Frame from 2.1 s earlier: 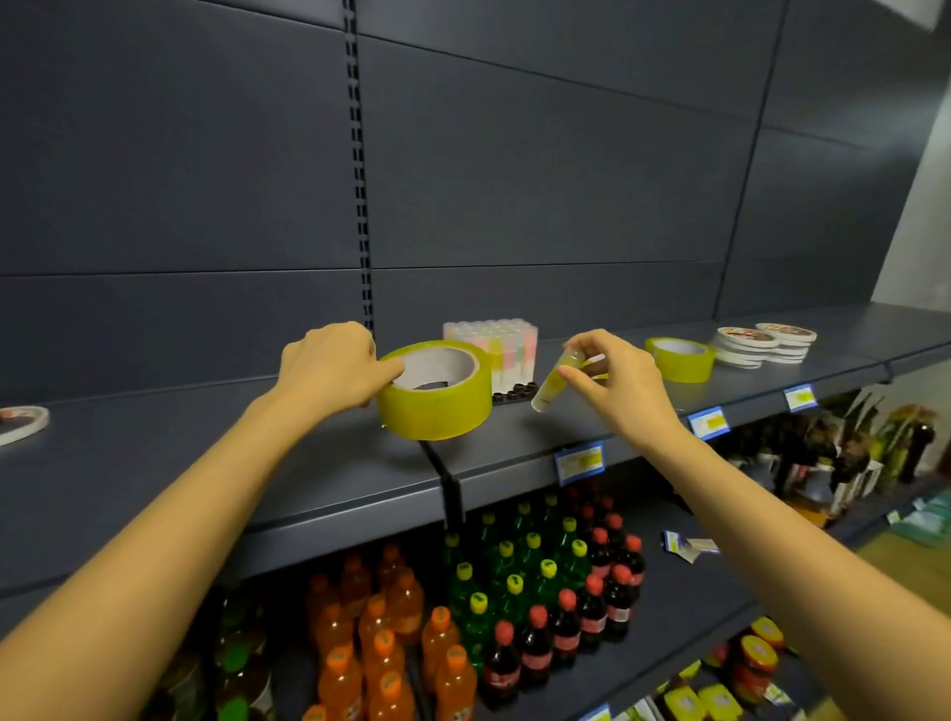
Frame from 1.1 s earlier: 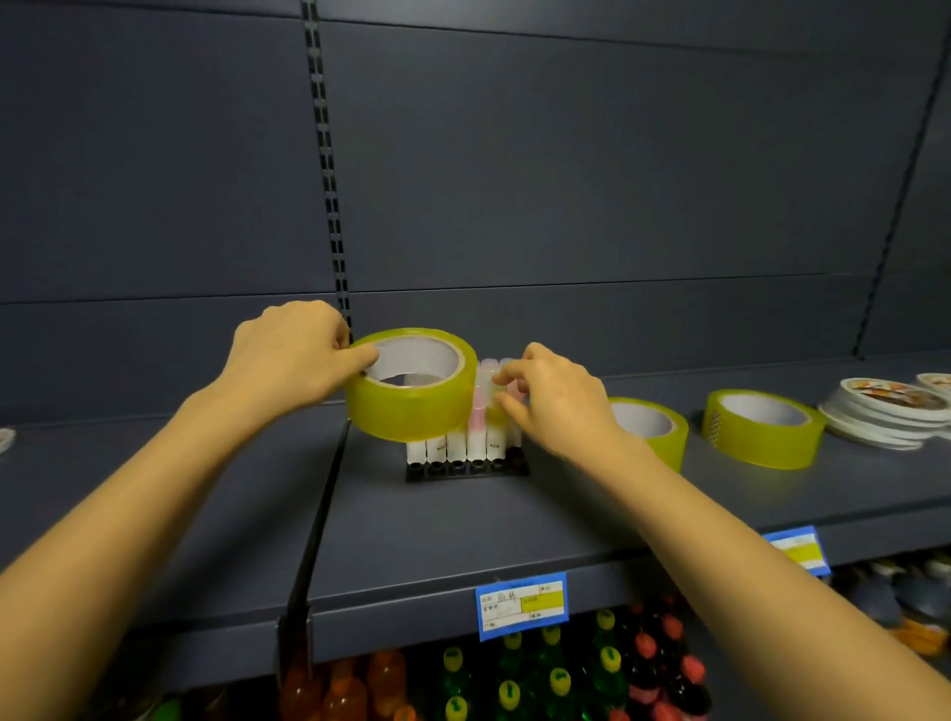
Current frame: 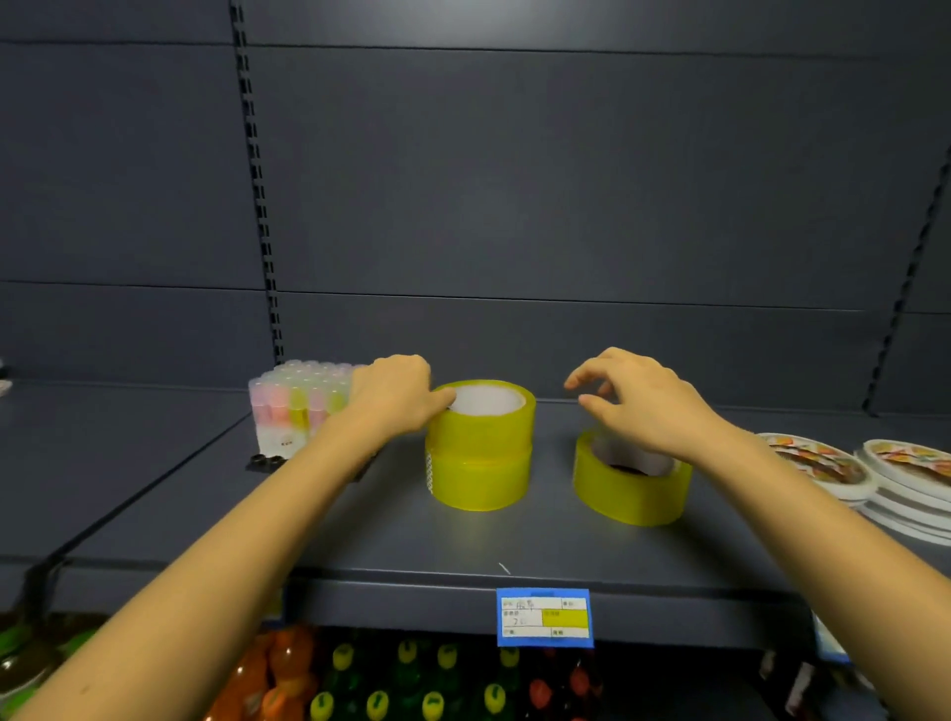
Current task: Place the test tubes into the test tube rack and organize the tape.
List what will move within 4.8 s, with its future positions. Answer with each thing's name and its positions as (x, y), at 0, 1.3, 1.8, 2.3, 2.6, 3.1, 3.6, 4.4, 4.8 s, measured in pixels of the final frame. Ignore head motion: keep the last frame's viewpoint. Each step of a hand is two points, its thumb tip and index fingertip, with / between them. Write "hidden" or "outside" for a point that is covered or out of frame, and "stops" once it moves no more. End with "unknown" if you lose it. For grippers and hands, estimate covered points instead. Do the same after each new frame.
wide yellow tape roll: (481, 418) hidden hidden hidden hidden hidden (504, 415) stops
pale green-capped tube: hidden hidden hidden outside outside outside outside outside (122, 530)
left hand: (451, 379)/(414, 400) outside outside outside outside outside outside outside (37, 446)/(29, 414)
right hand: (575, 390)/(559, 382) outside outside outside outside outside outside outside (112, 495)/(132, 481)

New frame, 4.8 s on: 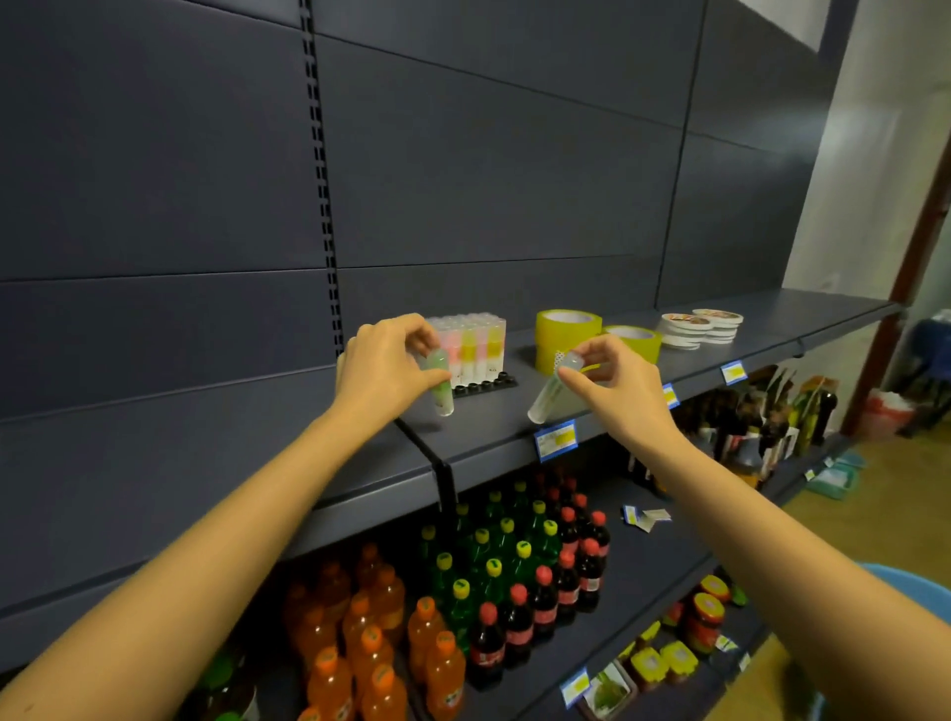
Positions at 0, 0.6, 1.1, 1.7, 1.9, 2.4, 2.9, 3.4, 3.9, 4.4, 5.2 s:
pale green-capped tube: (553, 389) (516, 344) (512, 349) (512, 349) (512, 349) (512, 349) hidden hidden hidden hidden hidden
green-capped tube: (441, 384) (439, 358) (455, 353) (448, 364) stops
left hand: (449, 371)/(439, 350) (448, 353)/(433, 335) (466, 343)/(448, 329) (458, 342)/(439, 334) (461, 337)/(438, 325) (262, 404)/(209, 405) outside unknown
right hand: (559, 366)/(571, 354) (516, 330)/(521, 320) (505, 303)/(518, 328) (498, 281)/(480, 289) (479, 294)/(461, 286) (338, 376)/(305, 358) outside outside outside outside outside

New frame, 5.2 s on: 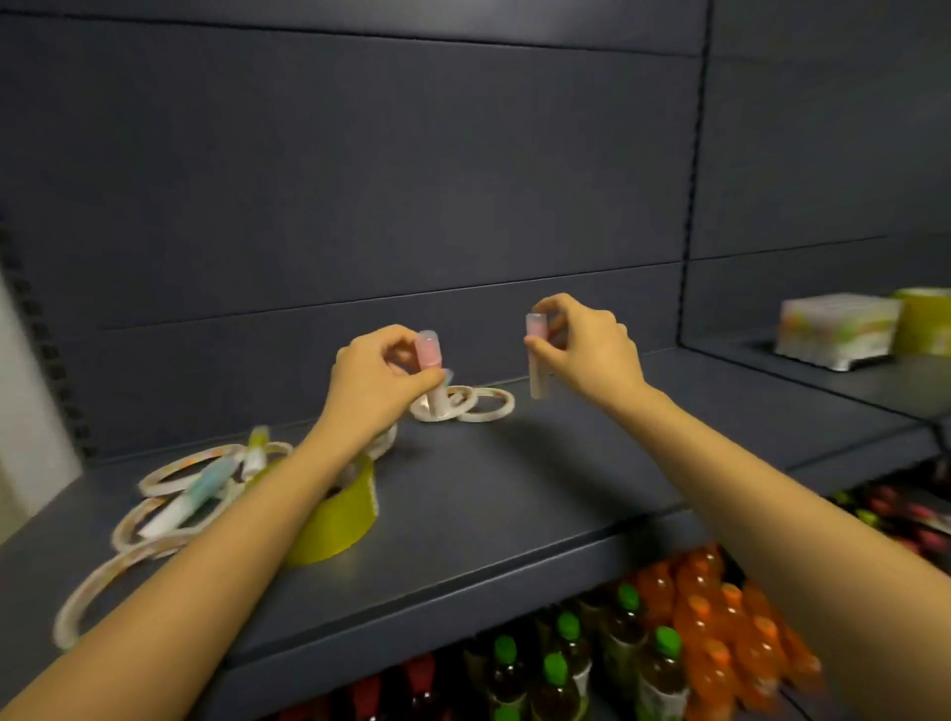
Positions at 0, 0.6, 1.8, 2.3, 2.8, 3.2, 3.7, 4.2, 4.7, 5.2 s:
pink-capped tube: (432, 372) (793, 367) (866, 336) (839, 341) (833, 347) stops
pink-capped tube: (538, 355) (934, 365) (940, 324) (909, 322) (900, 332) hidden hidden hidden hidden hidden
wide yellow tape roll: (333, 514) (333, 514) (333, 514) (333, 514) (333, 514) (333, 514) (333, 514) (333, 514) (333, 514) (297, 477)
left hand: (440, 375)/(433, 360) (818, 357)/(806, 347) (899, 317)/(891, 309) (870, 329)/(852, 318) (863, 306)/(831, 298) (858, 329)/(817, 318) (776, 439)/(719, 427) (574, 544)/(505, 541) (334, 494)/(275, 535) (232, 470)/(217, 502)
right hand: (528, 333)/(534, 306) (926, 346)/(938, 326) (924, 316)/(930, 296) (892, 314)/(890, 292) (882, 302)/(869, 303) (867, 319)/(832, 297) (766, 407)/(716, 380) (576, 483)/(528, 453) (441, 443)/(418, 421) (369, 416)/(378, 413)

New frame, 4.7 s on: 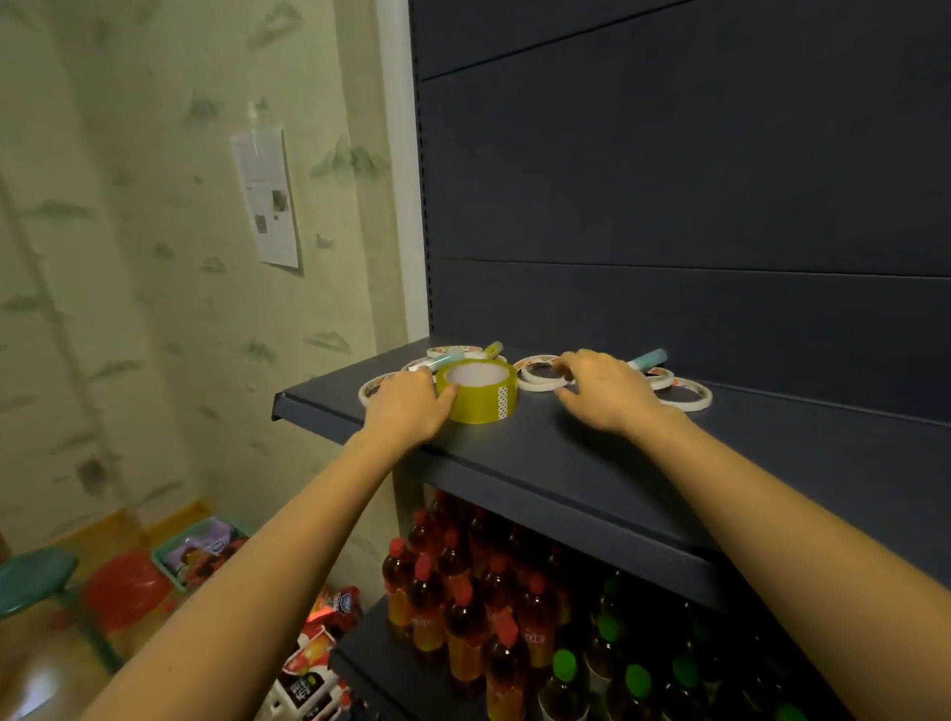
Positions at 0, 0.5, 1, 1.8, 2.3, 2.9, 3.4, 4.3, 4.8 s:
wide yellow tape roll: (478, 391) (468, 367) (479, 335) outside hidden hidden hidden hidden hidden
thin white tape roll: (541, 370) (540, 367) (559, 357) outside hidden hidden hidden hidden hidden
left hand: (455, 376)/(428, 386) (443, 349)/(421, 359) (460, 314)/(441, 325) (935, 448)/(873, 472) unknown
right hand: (555, 387)/(557, 367) (554, 358)/(569, 362) (589, 348)/(605, 352) outside unknown

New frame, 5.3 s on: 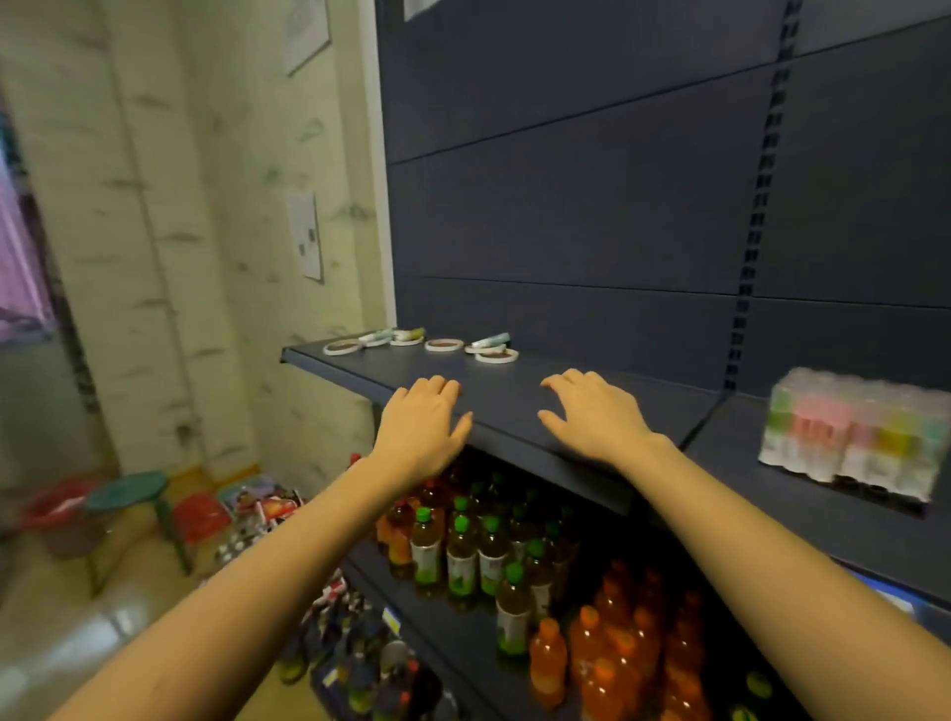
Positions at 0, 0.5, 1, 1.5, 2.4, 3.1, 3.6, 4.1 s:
blue-capped tube: (490, 342) (490, 342) (490, 342) (488, 342) (495, 339) (594, 378) (852, 475) (846, 442)
thin white tape roll: (486, 349) (486, 349) (486, 349) (486, 349) (490, 348) (591, 349) (764, 403) (779, 370)
left hand: (473, 406)/(461, 385) (404, 363)/(397, 353) (418, 334)/(416, 334) (426, 326)/(427, 329) (470, 346)/(469, 348) (567, 338)/(538, 338) (719, 378)/(673, 388) (740, 347)/(696, 357)
right hand: (538, 401)/(541, 368) (467, 359)/(475, 347) (487, 331)/(487, 328) (493, 339)/(495, 330) (491, 326)/(500, 318) (593, 361)/(609, 347) (857, 445)/(893, 422) (841, 416)/(876, 403)

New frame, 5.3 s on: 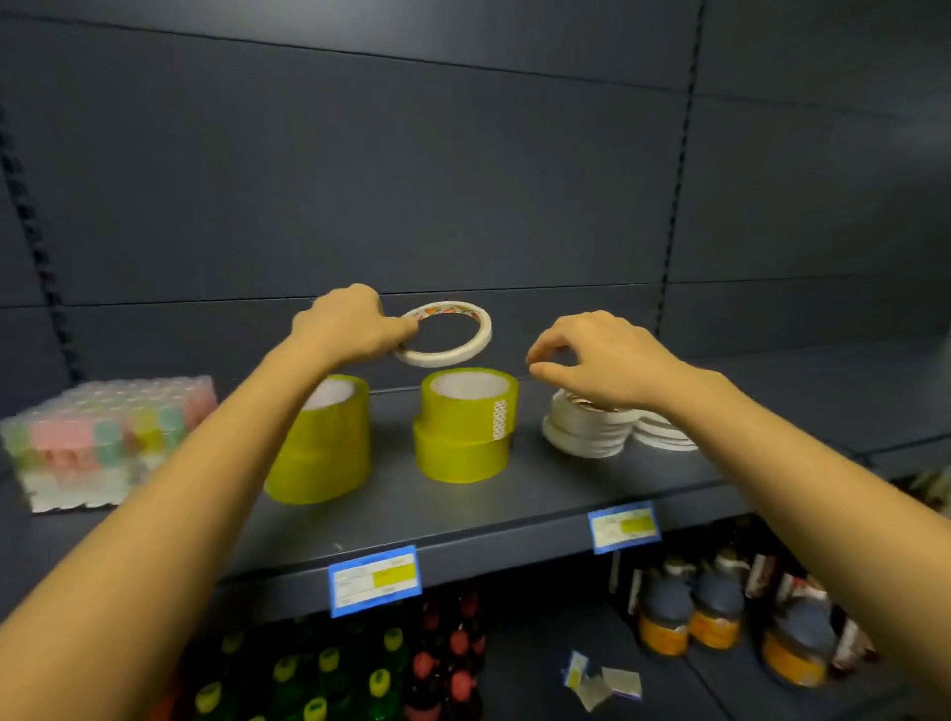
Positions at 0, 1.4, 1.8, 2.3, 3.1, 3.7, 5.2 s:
thin white tape roll: outside outside outside outside outside outside (52, 679)
thin white tape roll: outside outside outside outside outside outside (34, 533)
left hand: (417, 327)/(379, 351) outside outside unknown
right hand: (529, 360)/(521, 361) (62, 449)/(42, 441) outside outside outside outside (103, 666)/(145, 705)

